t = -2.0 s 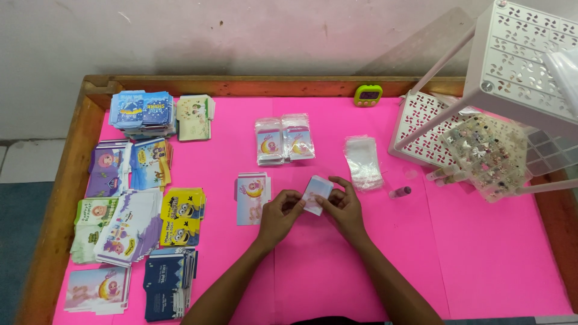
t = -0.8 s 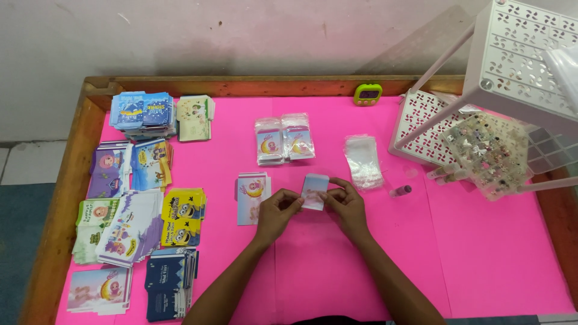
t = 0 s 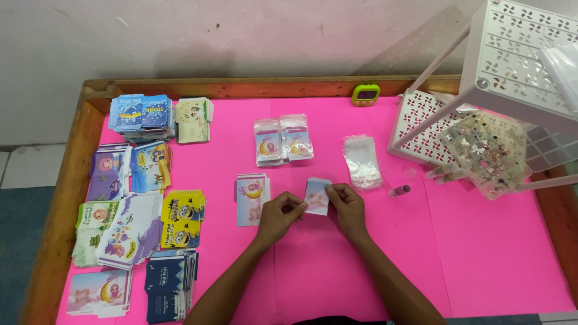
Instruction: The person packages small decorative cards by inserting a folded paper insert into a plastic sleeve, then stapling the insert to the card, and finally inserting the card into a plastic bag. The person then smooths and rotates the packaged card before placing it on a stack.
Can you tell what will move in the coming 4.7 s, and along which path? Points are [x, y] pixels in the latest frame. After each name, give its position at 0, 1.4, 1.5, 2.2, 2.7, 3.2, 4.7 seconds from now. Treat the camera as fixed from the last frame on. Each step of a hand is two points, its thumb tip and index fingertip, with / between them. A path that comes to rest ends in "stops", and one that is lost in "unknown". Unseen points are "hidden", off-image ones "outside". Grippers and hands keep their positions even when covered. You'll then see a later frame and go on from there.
folded blue card with moon picture: [317, 196] [308, 188] [313, 192] [315, 205] [308, 222] [284, 197] [302, 217]
left hand: [305, 206]/[302, 206] [297, 198]/[296, 199] [303, 202]/[300, 202] [305, 204]/[303, 209] [307, 203]/[308, 202] [274, 186]/[277, 188] [294, 197]/[294, 199]
right hand: [326, 189]/[324, 189] [319, 195]/[319, 189] [324, 190]/[319, 189] [323, 194]/[317, 196] [310, 207]/[306, 209] [312, 208]/[313, 215] [313, 209]/[315, 219]

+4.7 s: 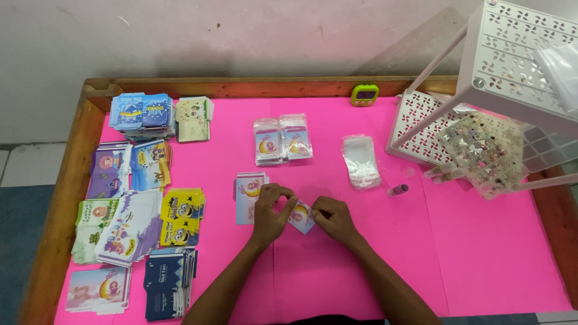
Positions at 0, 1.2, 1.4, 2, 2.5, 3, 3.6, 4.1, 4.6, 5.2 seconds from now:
folded blue card with moon picture: [302, 217] [318, 191] [317, 188] [314, 192] [316, 196] [314, 197] [313, 197] [312, 193] [309, 199] [309, 201]
clear plastic sleeve: hidden hidden hidden hidden [361, 159] [358, 159] [357, 161] [301, 204] [286, 197] [278, 191]
left hand: [293, 196]/[294, 198] [306, 202]/[304, 201] [305, 200]/[302, 200] [303, 203]/[297, 199] [305, 207]/[302, 193] [303, 204]/[303, 198] [304, 205]/[306, 202] [294, 197]/[297, 195] [286, 194]/[290, 189] [276, 190]/[283, 187]
right hand: [313, 209]/[315, 219] [314, 204]/[323, 193] [318, 201]/[329, 186] [349, 183]/[354, 174] [340, 181]/[356, 169] [338, 180]/[353, 163] [347, 178]/[357, 164] [305, 212]/[299, 201] [308, 203]/[314, 187] [317, 201]/[321, 195]

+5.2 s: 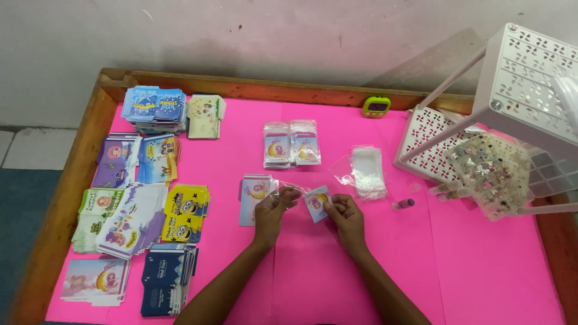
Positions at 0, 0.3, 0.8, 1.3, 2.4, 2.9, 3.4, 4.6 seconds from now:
folded blue card with moon picture: [318, 204] [308, 212] [310, 214] [305, 206] [321, 197] [317, 195] [315, 195] [320, 198]
clear plastic sleeve: [289, 192] [290, 202] [306, 211] [307, 206] [324, 198] [321, 197] stops
left hand: [287, 191]/[293, 188] [293, 194]/[298, 190] [309, 208]/[309, 198] [314, 207]/[311, 190] [303, 201]/[300, 194] [305, 200]/[299, 190] [304, 199]/[300, 195] [307, 203]/[307, 199]
right hand: [326, 205]/[330, 200] [315, 213]/[320, 206] [316, 213]/[318, 205] [319, 215]/[319, 205] [333, 203]/[337, 201] [330, 204]/[335, 197] [334, 202]/[336, 197] [328, 206]/[329, 202]

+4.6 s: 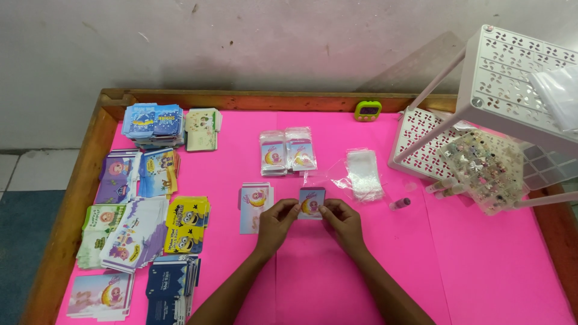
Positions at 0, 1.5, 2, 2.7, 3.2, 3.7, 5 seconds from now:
folded blue card with moon picture: [312, 203] [295, 221] [313, 201] [309, 197] [312, 176] [296, 153] hidden
clear plastic sleeve: [312, 198] [293, 218] [312, 198] [308, 193] [312, 173] [296, 148] hidden
left hand: [299, 208]/[299, 204] [299, 206]/[297, 202] [308, 213]/[307, 214] [301, 209]/[298, 207] [308, 217]/[302, 222] [307, 217]/[301, 223] [305, 216]/[303, 218]
right hand: [321, 211]/[321, 207] [306, 226]/[306, 223] [307, 221]/[313, 208] [317, 211]/[318, 202] [317, 190]/[324, 187] [302, 159]/[319, 164] [291, 158]/[312, 145]

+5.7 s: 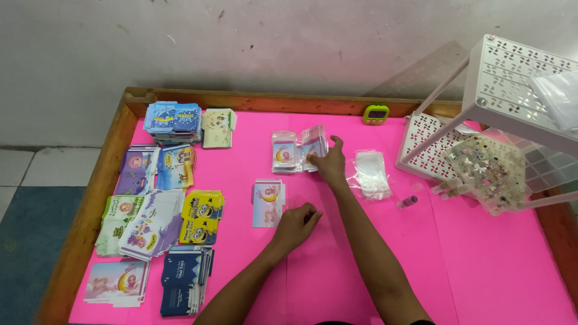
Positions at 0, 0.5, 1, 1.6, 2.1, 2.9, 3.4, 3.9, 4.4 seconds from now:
stack of bagged moon cards: [314, 149] [323, 189] [322, 194] [323, 203] [317, 187] [321, 156] stops
left hand: [319, 214]/[316, 216] [316, 213]/[313, 220] [317, 204]/[304, 190] [311, 208]/[317, 201] [307, 201]/[306, 187] [279, 160]/[267, 149] [282, 160]/[273, 147] [287, 163]/[278, 152] [290, 163]/[272, 151]
right hand: [311, 158]/[332, 139] [326, 205]/[329, 191] [320, 208]/[323, 197] [323, 216]/[314, 202] [320, 206]/[322, 197] [322, 162]/[324, 148] [306, 170]/[305, 163] [300, 167]/[303, 165] [302, 172]/[303, 165]

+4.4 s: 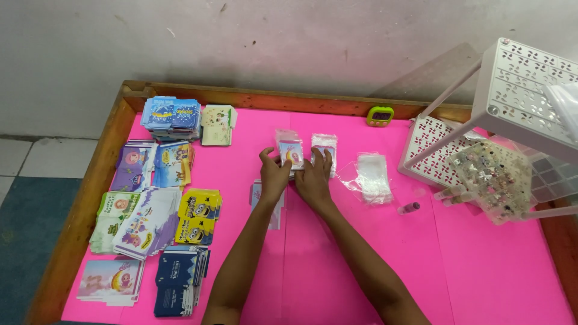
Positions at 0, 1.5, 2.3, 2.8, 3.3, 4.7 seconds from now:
stack of bagged moon cards: [290, 152] [326, 203] [326, 203] [326, 202] [317, 195] [300, 156]
left hand: [289, 163]/[272, 150] [319, 209]/[318, 194] [321, 213]/[317, 196] [314, 215]/[315, 196] [312, 211]/[303, 194] [295, 167]/[283, 146]
right hand: [301, 172]/[302, 165] [327, 218]/[326, 195] [325, 216]/[329, 197] [326, 214]/[330, 200] [325, 211]/[329, 195] [332, 155]/[338, 150]

